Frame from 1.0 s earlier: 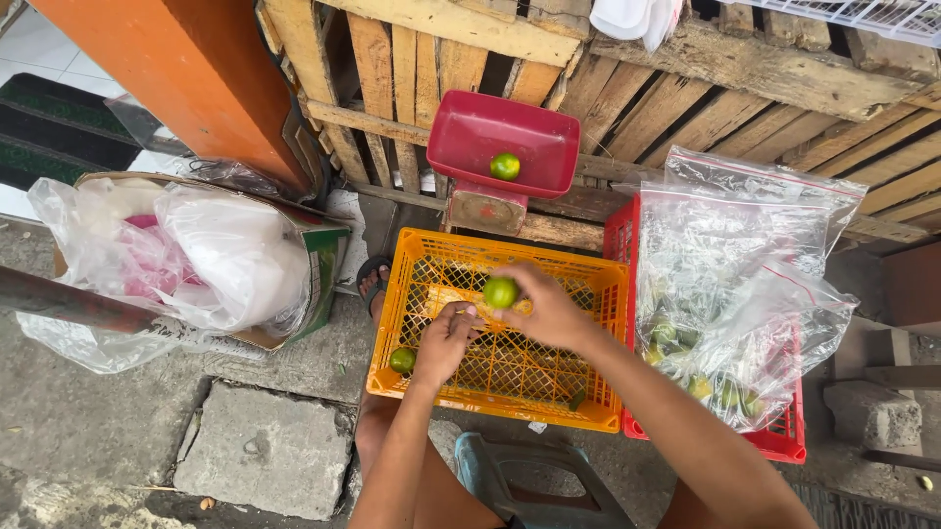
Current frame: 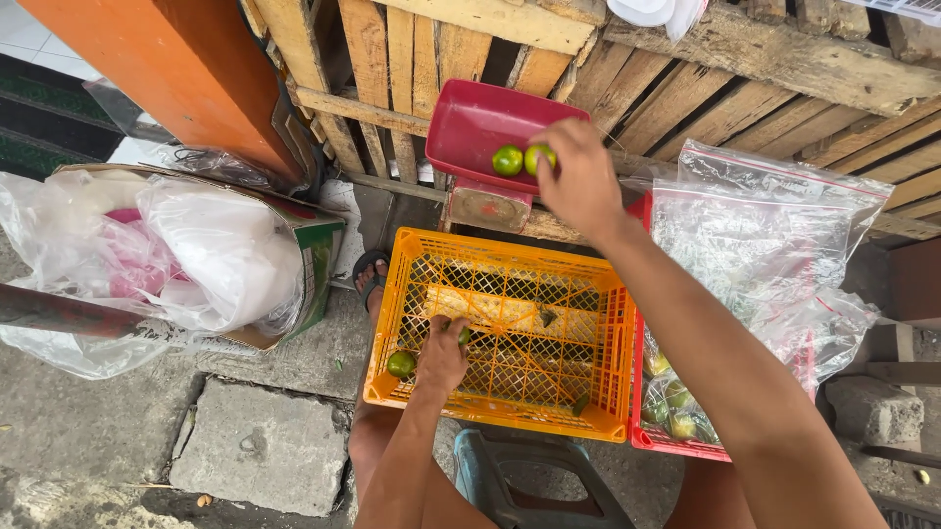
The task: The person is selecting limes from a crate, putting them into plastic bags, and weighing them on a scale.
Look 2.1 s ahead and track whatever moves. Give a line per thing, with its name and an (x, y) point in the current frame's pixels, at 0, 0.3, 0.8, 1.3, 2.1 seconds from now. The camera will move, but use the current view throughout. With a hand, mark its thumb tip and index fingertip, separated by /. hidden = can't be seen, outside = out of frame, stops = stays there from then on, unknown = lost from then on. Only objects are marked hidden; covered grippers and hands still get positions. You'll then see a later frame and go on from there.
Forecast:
green lime: (460, 335) (474, 291) (542, 167) (527, 132) (527, 132)
green lime: (400, 363) (400, 363) hidden hidden (502, 169)
left hand: (460, 344)/(465, 319) (477, 291)/(455, 273) (446, 353)/(429, 336) (421, 372)/(414, 357) (454, 268)/(464, 269)
right hand: (539, 156)/(529, 145) (496, 316)/(466, 282) (534, 186)/(544, 146) (553, 141)/(559, 122) (497, 188)/(501, 146)

